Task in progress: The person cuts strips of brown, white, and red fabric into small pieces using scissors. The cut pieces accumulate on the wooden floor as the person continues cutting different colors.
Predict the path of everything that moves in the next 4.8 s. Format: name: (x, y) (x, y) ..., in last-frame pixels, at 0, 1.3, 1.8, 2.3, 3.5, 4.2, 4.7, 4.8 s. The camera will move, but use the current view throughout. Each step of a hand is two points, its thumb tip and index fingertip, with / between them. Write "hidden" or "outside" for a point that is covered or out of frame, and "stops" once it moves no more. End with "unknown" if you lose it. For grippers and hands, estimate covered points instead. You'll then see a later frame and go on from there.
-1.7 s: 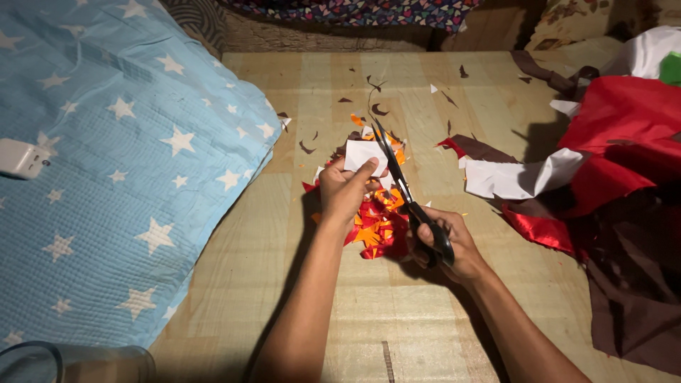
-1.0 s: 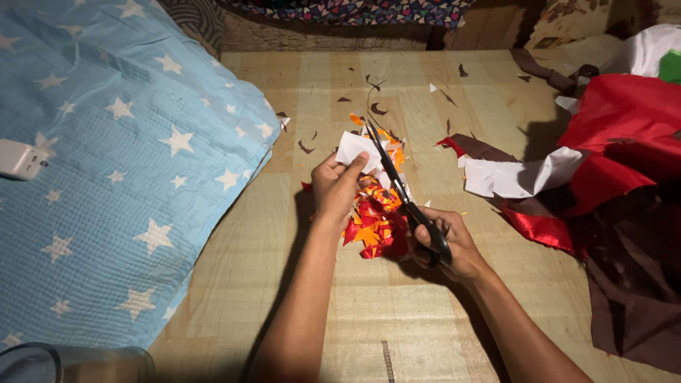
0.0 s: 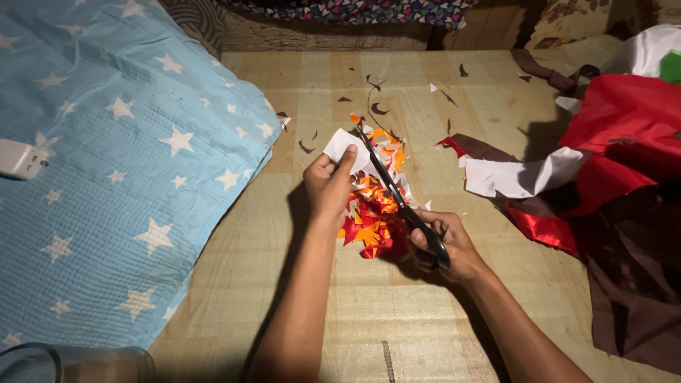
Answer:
small white fabric piece: (347, 149) (337, 145) (351, 152) (356, 160) (347, 143) (342, 141) (345, 140) (348, 141)
left hand: (353, 149)/(353, 146) (345, 147)/(349, 144) (358, 158)/(362, 160) (361, 165)/(365, 166) (351, 147)/(354, 149) (346, 145)/(348, 142) (348, 146)/(350, 143) (351, 148)/(354, 146)

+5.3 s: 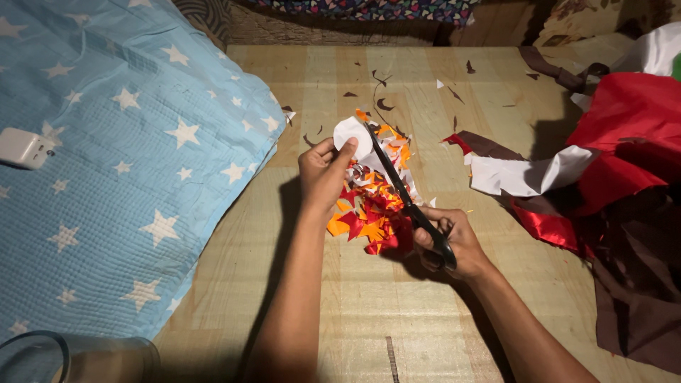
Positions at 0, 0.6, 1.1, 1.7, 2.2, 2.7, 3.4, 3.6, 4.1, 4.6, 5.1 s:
black-handled scissors: (405, 197) (411, 194) (410, 195) (411, 197) (409, 197) (408, 199) (409, 252) (367, 216) (399, 201) (432, 186) (423, 188)
small white fabric piece: (352, 137) (350, 142) (364, 154) (354, 151) (364, 156) (357, 153) (455, 140) hidden hidden hidden hidden
small white fabric piece: hidden hidden hidden hidden hidden hidden (375, 165) (375, 165) (375, 165) (398, 155) (374, 147)
left hand: (354, 142)/(356, 139) (352, 145)/(357, 143) (366, 153)/(372, 158) (356, 150)/(361, 153) (367, 155)/(373, 155) (360, 153)/(365, 155) (456, 150)/(454, 143) outside (516, 188)/(520, 169) (378, 161)/(372, 162) (371, 149)/(362, 142)
right hand: (417, 232)/(402, 220) (423, 229)/(412, 228) (421, 230)/(412, 229) (420, 232)/(410, 226) (416, 231)/(404, 221) (416, 234)/(403, 223) (395, 231)/(391, 233) (371, 240)/(368, 240) (438, 203)/(436, 211) (424, 209)/(422, 219) (418, 208)/(415, 219)

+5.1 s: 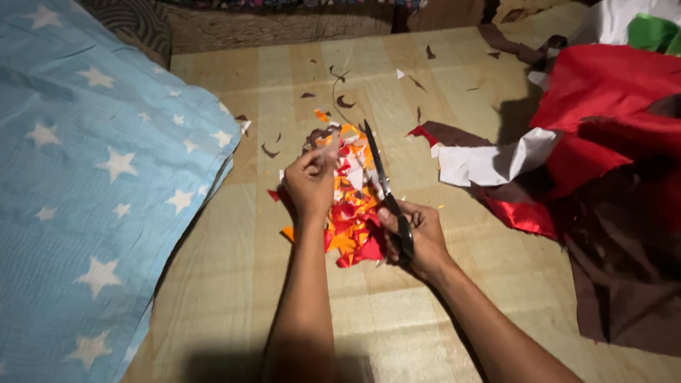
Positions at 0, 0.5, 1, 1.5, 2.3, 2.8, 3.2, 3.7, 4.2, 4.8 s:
black-handled scissors: (385, 189) (383, 193) (377, 192) (376, 197) stops
small white fabric piece: (327, 155) (328, 165) (317, 160) (319, 160) (316, 157) (315, 157) (314, 155) (317, 157) (312, 155) (308, 154)
left hand: (334, 155)/(325, 149) (334, 176)/(315, 150) (332, 163)/(316, 148) (335, 157)/(322, 143) (342, 156)/(325, 138) (343, 156)/(325, 137) (342, 157)/(325, 136) (349, 159)/(335, 138) (339, 152)/(329, 138) (326, 149)/(318, 137)
right hand: (382, 210)/(382, 221) (382, 217)/(377, 218) (387, 219)/(380, 223) (381, 224)/(378, 225) (378, 227)/(372, 219) (378, 226)/(370, 214) (378, 226)/(372, 212) (379, 223)/(372, 210) (377, 226)/(372, 212) (376, 228)/(370, 213)

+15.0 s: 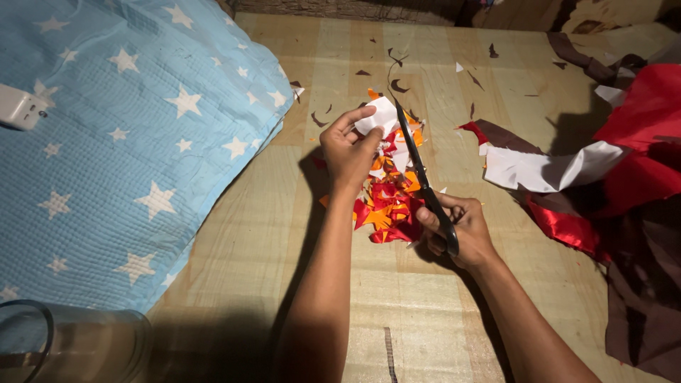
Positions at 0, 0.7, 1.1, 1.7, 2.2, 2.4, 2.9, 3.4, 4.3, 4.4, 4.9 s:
black-handled scissors: (422, 179) (426, 177) (428, 175) (425, 178) (424, 179) (422, 180) (419, 182) (423, 187) (411, 206) (391, 184) (370, 197)
small white fabric piece: (378, 117) (379, 117) (394, 123) (386, 122) (382, 121) (379, 120) (375, 120) (381, 129) (448, 119) (537, 148) hidden
left hand: (379, 129)/(373, 109) (383, 128)/(376, 109) (402, 133)/(394, 112) (392, 132)/(385, 111) (387, 132)/(383, 110) (382, 130)/(379, 107) (376, 129)/(374, 106) (379, 136)/(383, 115) (460, 128)/(459, 109) (543, 162)/(547, 138) outside
right hand: (419, 210)/(414, 203) (427, 207)/(418, 203) (431, 203)/(423, 211) (426, 207)/(415, 200) (423, 206)/(414, 204) (421, 210)/(412, 200) (418, 214)/(411, 203) (420, 211)/(418, 213) (412, 225)/(419, 187) (404, 232)/(408, 205) (383, 240)/(383, 203)

